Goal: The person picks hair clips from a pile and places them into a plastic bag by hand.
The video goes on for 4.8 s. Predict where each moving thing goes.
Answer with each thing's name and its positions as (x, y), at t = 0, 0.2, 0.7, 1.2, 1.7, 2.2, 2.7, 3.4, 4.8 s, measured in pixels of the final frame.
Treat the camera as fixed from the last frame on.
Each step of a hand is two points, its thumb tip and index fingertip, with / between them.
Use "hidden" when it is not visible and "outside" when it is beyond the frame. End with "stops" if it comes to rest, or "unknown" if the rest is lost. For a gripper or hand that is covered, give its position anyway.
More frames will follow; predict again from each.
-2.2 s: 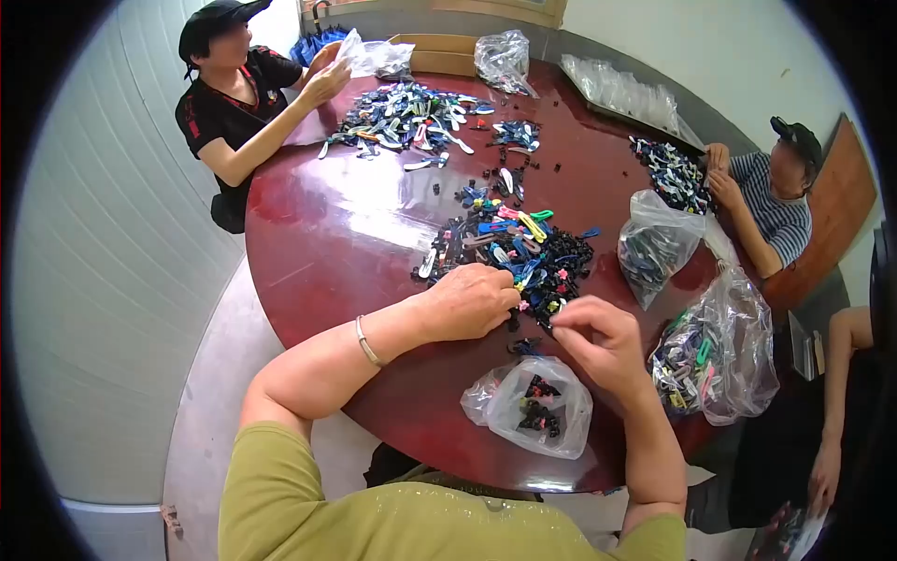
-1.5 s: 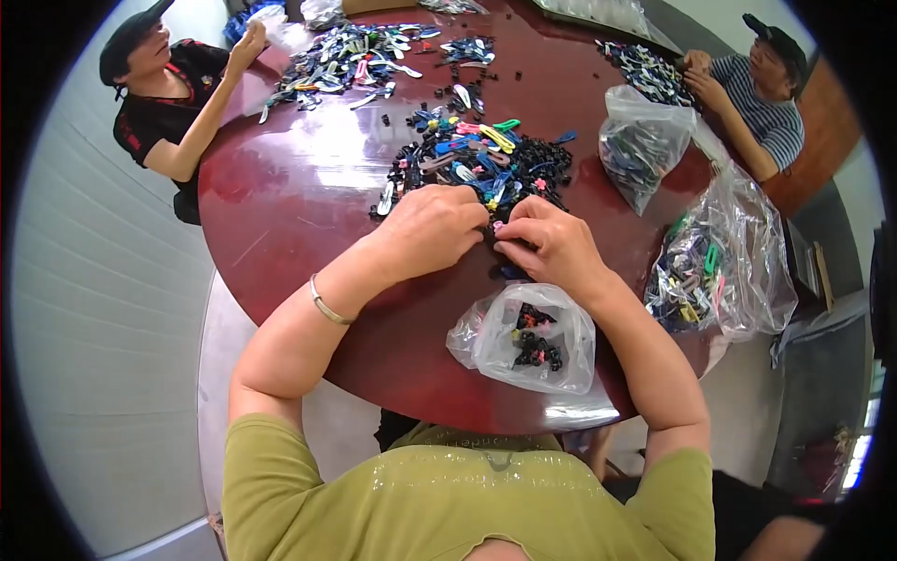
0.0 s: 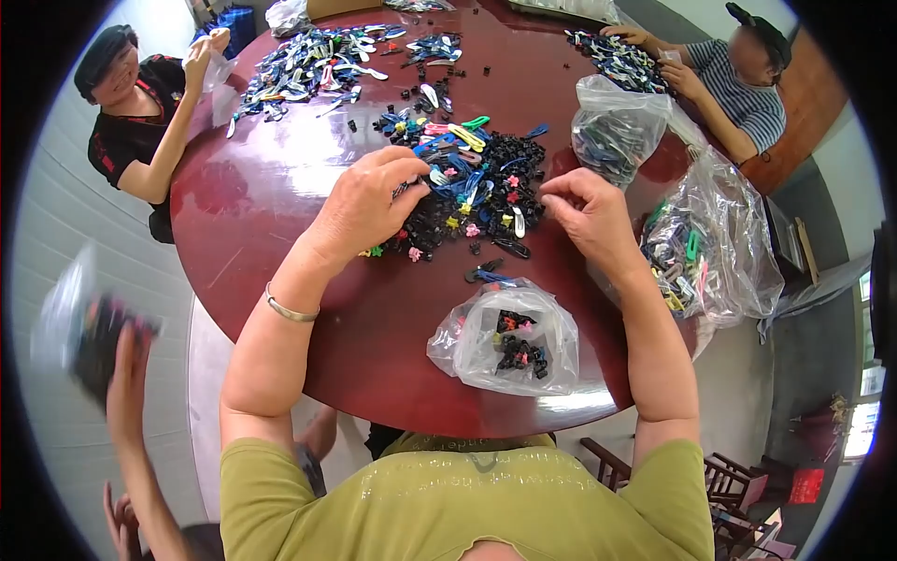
small black claw clip: hidden hidden (525, 222) (556, 345) hidden hidden hidden hidden hidden
left hand: (421, 187)/(423, 172) (436, 212)/(438, 201) (469, 278)/(472, 255) (467, 253)/(462, 248) (460, 248)/(461, 246) (440, 228)/(438, 220) (444, 231)/(440, 224) (440, 223)/(437, 220) (458, 232)/(464, 211)
right hand: (546, 200)/(547, 190) (535, 216)/(536, 205) (531, 221)/(535, 214) (569, 346)/(575, 339) (488, 258)/(484, 238) (515, 261)/(517, 248) (531, 224)/(537, 208) (542, 210)/(540, 197) (551, 220)/(552, 210)

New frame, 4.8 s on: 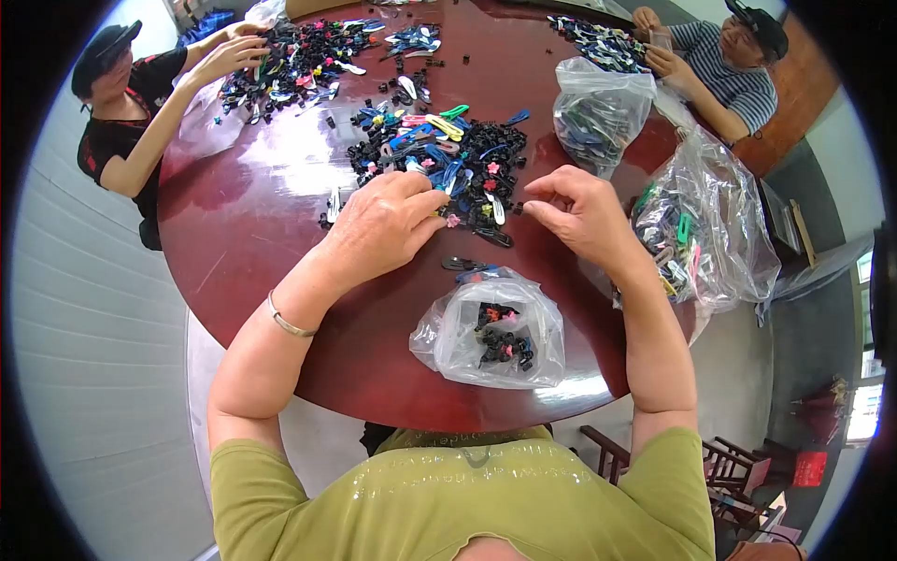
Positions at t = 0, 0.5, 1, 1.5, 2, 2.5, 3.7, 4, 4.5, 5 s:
left hand: (436, 223)/(441, 202) (439, 232)/(444, 209) (445, 229)/(450, 213) (444, 225)/(436, 222) (427, 213)/(419, 206) (414, 208)/(408, 205) (329, 183)/(310, 182) (397, 237)/(351, 188) (442, 202)/(428, 154) (403, 268)/(380, 215)
right hand: (532, 207)/(533, 196) (530, 208)/(530, 202) (505, 225)/(505, 216) (494, 221)/(496, 214) (511, 213)/(511, 211) (498, 210)/(497, 197) (519, 221)/(524, 201) (492, 244)/(508, 197) (472, 209)/(471, 177) (476, 275)/(483, 232)

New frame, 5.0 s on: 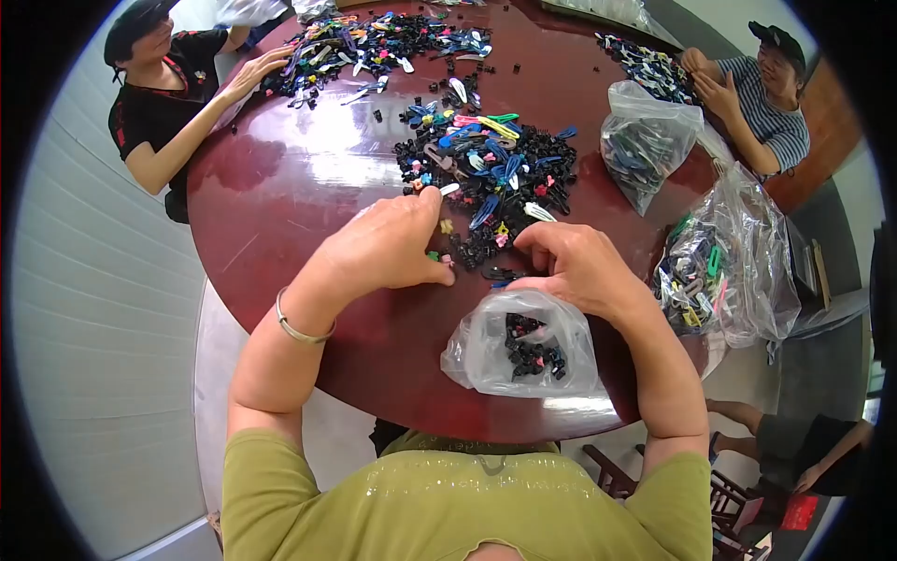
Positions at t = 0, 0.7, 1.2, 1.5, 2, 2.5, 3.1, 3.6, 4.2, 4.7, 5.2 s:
pink flower claw clip: (502, 238) (502, 238) (504, 235) (506, 233) (510, 355) stops
small black claw clip: hidden hidden hidden hidden hidden (511, 237) (544, 311) stops
left hand: (443, 272)/(425, 215) (476, 269)/(454, 218) (465, 234)/(447, 195) (467, 236)/(446, 195) (457, 240)/(440, 201) (470, 237)/(459, 193) (471, 239)/(458, 199) (473, 242)/(461, 199) (472, 239)/(457, 204) (471, 244)/(459, 204) (471, 247)/(466, 215)
right hand: (515, 287)/(526, 245) (531, 243)/(531, 229) (516, 240)/(518, 231) (515, 238)/(518, 231) (551, 259)/(554, 242) (521, 244)/(525, 231) (548, 279)/(553, 262) (517, 240)/(526, 230) (560, 277)/(564, 265) (525, 228)/(528, 213) (499, 237)/(492, 211)

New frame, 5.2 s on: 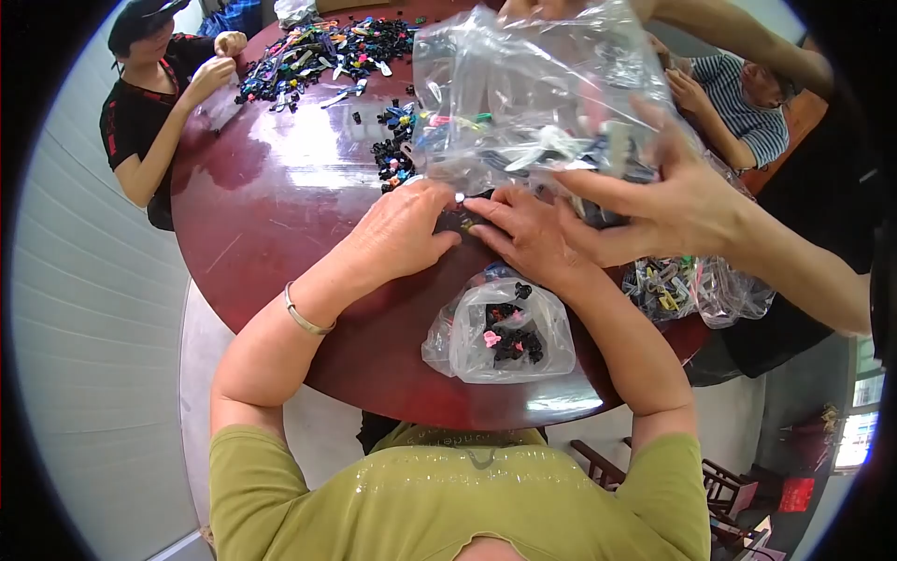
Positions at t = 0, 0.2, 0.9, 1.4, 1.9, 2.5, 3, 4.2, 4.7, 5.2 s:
yellow flower claw clip: (467, 223) (467, 223) (467, 223) (467, 223) (467, 223) (467, 223) (467, 223) (467, 223) (520, 223) (543, 320)
left hand: (449, 239)/(443, 209) (447, 238)/(439, 216) (331, 133)/(312, 126) (411, 157)/(393, 137) (451, 188)/(449, 147) (440, 269)/(434, 182) (447, 254)/(424, 183) (464, 243)/(451, 221) (465, 255)/(467, 237) (463, 246)/(454, 236)
right hand: (475, 229)/(468, 204) (475, 235)/(468, 215) (476, 236)/(470, 214) (559, 194)/(565, 183) (509, 205)/(523, 172) (519, 261)/(513, 240) (509, 254)/(512, 242) (555, 296)/(552, 277) (526, 227)/(530, 216) (552, 330)/(544, 310)

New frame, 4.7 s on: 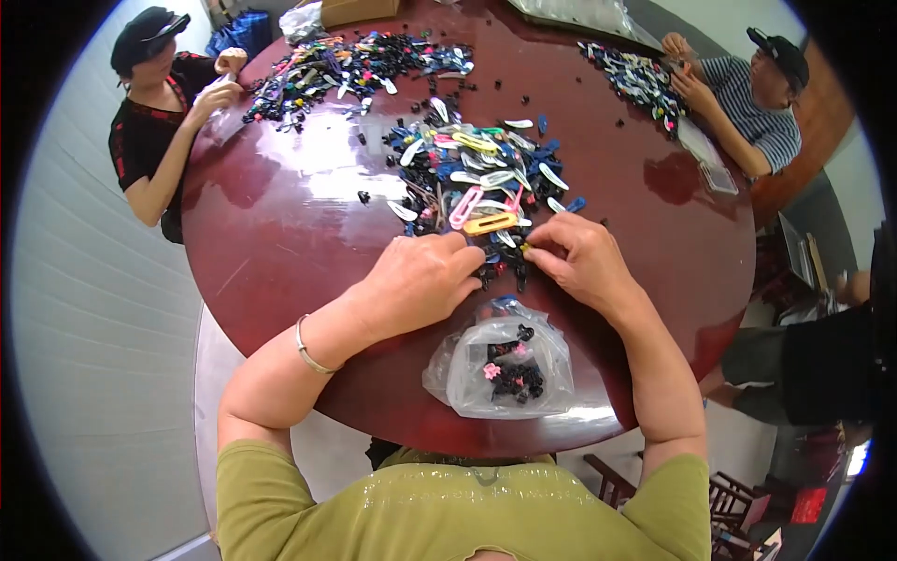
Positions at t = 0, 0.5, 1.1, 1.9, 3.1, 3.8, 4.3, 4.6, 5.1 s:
yellow flower claw clip: (526, 250) (537, 366) hidden hidden (499, 343) stops
red flower claw clip: (501, 267) (501, 267) (501, 267) (501, 267) (501, 267) (539, 286) (569, 302) (527, 384) (527, 384)
left hand: (468, 284)/(471, 266) (467, 275)/(457, 265) (468, 298)/(458, 278) (469, 286)/(457, 274) (493, 331)/(484, 326) (445, 272)/(448, 250) (467, 283)/(475, 267) (465, 278)/(475, 260) (444, 243)/(446, 217)
right hand: (532, 254)/(536, 242) (549, 372)/(539, 354) (530, 296)/(527, 269) (556, 318)/(560, 303) (571, 354)/(555, 346) (513, 274)/(509, 263) (571, 307)/(567, 288) (544, 358)/(543, 334) (508, 281)/(509, 271)

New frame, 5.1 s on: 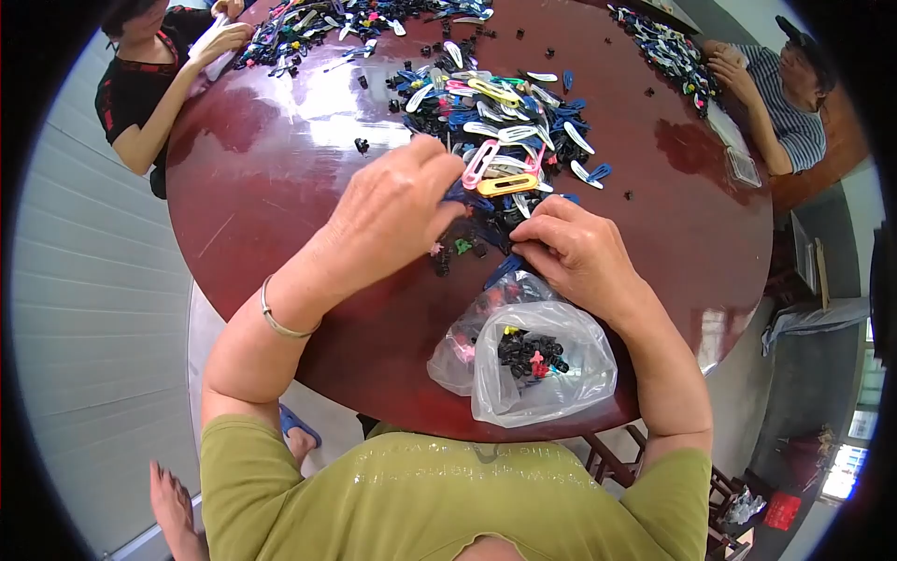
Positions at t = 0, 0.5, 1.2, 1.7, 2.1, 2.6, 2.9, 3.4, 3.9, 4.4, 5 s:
green flower claw clip: (462, 247) (462, 247) (462, 247) (462, 247) (462, 247) (462, 247) (462, 247) (462, 247) (462, 247) (467, 269) (585, 290)
small black claw clip: hidden hidden (483, 253) (554, 242) hidden hidden hidden hidden hidden hidden hidden
small black claw clip: hidden hidden hidden hidden hidden (479, 244) (554, 265) hidden hidden hidden hidden
left hand: (453, 202)/(457, 173) (453, 208)/(459, 185) (444, 210)/(445, 197) (453, 244)/(458, 238) (418, 239)/(418, 233) (430, 230)/(428, 222) (428, 240)/(415, 226) (416, 233)/(398, 215) (409, 233)/(394, 208) (452, 224)/(437, 205) (438, 281)/(416, 248)
right hand: (523, 251)/(525, 239) (542, 236)/(540, 220) (496, 258)/(489, 244) (560, 248)/(564, 240) (538, 270)/(539, 256) (492, 256)/(487, 235) (558, 282)/(559, 264) (559, 354)/(556, 336) (487, 273)/(478, 259) (480, 280)/(480, 259) (574, 316)/(592, 289)

